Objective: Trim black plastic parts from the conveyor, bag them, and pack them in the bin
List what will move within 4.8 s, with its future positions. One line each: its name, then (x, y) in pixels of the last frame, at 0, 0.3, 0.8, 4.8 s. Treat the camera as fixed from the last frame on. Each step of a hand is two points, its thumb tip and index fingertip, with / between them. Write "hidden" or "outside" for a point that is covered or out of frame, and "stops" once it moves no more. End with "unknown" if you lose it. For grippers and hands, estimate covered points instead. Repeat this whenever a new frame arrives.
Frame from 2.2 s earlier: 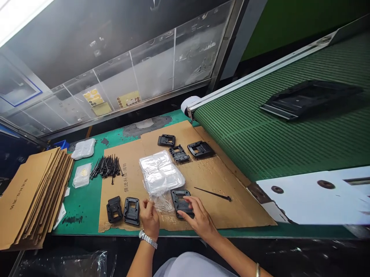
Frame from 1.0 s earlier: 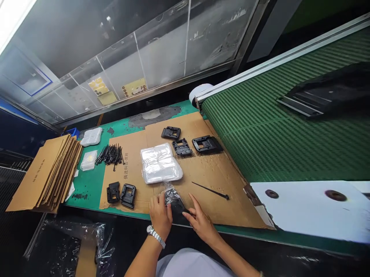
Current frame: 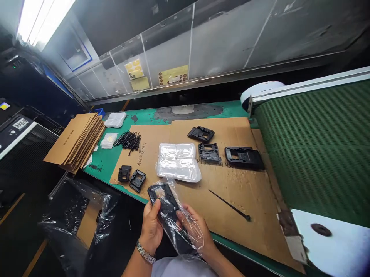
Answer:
black plastic part: (165, 205) (137, 202) (101, 205) hidden
clear plastic bag: (176, 218) (146, 212) (100, 208) hidden
left hand: (156, 197)/(158, 194) (131, 196)/(132, 193) (96, 203)/(101, 206) unknown
right hand: (176, 209)/(175, 209) (164, 209)/(165, 206) (96, 216)/(105, 221) unknown

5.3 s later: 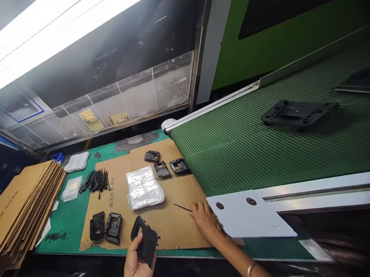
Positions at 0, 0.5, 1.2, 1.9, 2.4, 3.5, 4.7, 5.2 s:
black plastic part: (145, 240) (140, 226) (133, 228) (143, 237) (138, 243) (139, 255) (140, 235) (133, 236)
thin black trimming tool: (188, 209) (155, 236) (147, 240) (154, 217) (152, 231) (152, 221) (152, 240) (146, 234)
left hand: (142, 232)/(142, 230) (138, 222)/(138, 219) (131, 223)/(131, 220) (139, 230)/(139, 229) (138, 234)/(140, 220) (133, 239)/(138, 225) (140, 234)/(141, 217) (124, 211)/(130, 210)
right hand: (195, 207)/(188, 208) (153, 235)/(154, 244) (148, 235)/(148, 245) (151, 217)/(155, 229) (147, 236)/(152, 247) (150, 221)/(157, 236) (137, 243)/(142, 248) (142, 234)/(144, 240)

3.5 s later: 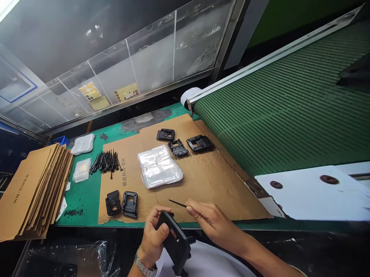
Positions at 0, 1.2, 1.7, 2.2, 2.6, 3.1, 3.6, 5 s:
black plastic part: (174, 242) (173, 221) (162, 221) (167, 232) (168, 230) (153, 234) (157, 221) (179, 205)
thin black trimming tool: (184, 205) (192, 228) (183, 221) (183, 230) (177, 220) (182, 194) (200, 191) (211, 192)
left hand: (168, 227)/(168, 210) (176, 222)/(173, 203) (150, 196)/(154, 194) (157, 202)/(160, 200) (157, 206)/(156, 197) (153, 206)/(167, 207) (163, 206)/(172, 204) (146, 191)/(145, 190)
right hand: (186, 208)/(196, 223) (179, 234)/(179, 236) (184, 224)/(182, 229) (188, 239)/(193, 255) (178, 220)/(187, 236) (185, 196)/(186, 204) (199, 201)/(192, 192) (152, 177)/(152, 180)

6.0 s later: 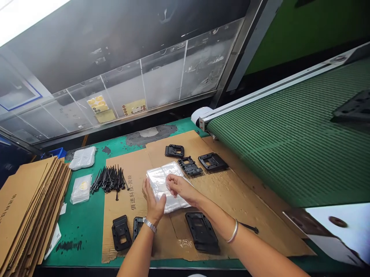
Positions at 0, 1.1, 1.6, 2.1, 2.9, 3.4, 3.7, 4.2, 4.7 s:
black plastic part: (202, 232) (202, 232) (202, 232) (202, 231) (211, 260) (213, 254) (245, 276) outside outside
clear plastic bag: (168, 187) (215, 210) (181, 221) (174, 226) (201, 240) (214, 248) outside outside outside
left hand: (163, 195)/(154, 180) (205, 221)/(196, 222) (171, 210)/(168, 211) (162, 223)/(164, 212) (184, 252)/(189, 245) (228, 274)/(230, 276) outside outside outside
right hand: (163, 180)/(167, 183) (195, 224)/(210, 229) (193, 220)/(196, 227) (202, 235)/(207, 231) (222, 271)/(224, 273) outside/(231, 253) outside/(260, 266) outside outside

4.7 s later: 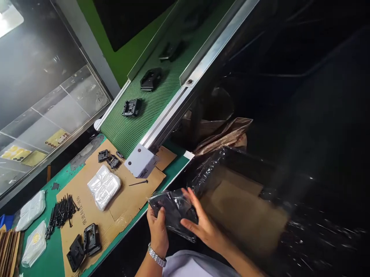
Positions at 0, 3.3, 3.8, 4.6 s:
black plastic part: (120, 155) (105, 181) (98, 210) (100, 227)
thin black trimming tool: (139, 182) (139, 182) (135, 184) (111, 220)
left hand: (162, 205)/(159, 200) (95, 210)/(103, 198) (96, 213)/(97, 208) (98, 229)/(98, 223)
right hand: (184, 216)/(187, 192) (110, 186)/(107, 184) (133, 187)/(134, 185) (108, 222)/(109, 227)

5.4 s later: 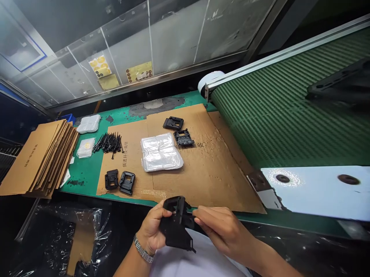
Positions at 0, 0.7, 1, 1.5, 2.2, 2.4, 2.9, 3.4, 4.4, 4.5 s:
black plastic part: (177, 223) (168, 227) (168, 232) (178, 246) (170, 223) (167, 207) (171, 221) (149, 203) (164, 192) (171, 193)
thin black trimming tool: (196, 209) (185, 239) (183, 213) (185, 217) (187, 223) (172, 220) (178, 213) (188, 193) (208, 186) (208, 186)
left hand: (172, 213)/(174, 204) (168, 211)/(168, 207) (168, 215)/(167, 208) (170, 237)/(181, 220) (167, 216)/(162, 189) (150, 192)/(161, 183) (158, 200)/(165, 190) (153, 194)/(161, 189) (163, 199)/(172, 202) (162, 204)/(168, 205)
right hand: (197, 216)/(201, 230) (190, 241)/(198, 259) (185, 214)/(192, 230) (185, 222)/(196, 239) (176, 238)/(181, 236) (173, 232)/(175, 226) (182, 212)/(188, 226) (191, 196)/(193, 201) (167, 198)/(165, 187) (171, 188)/(168, 181)

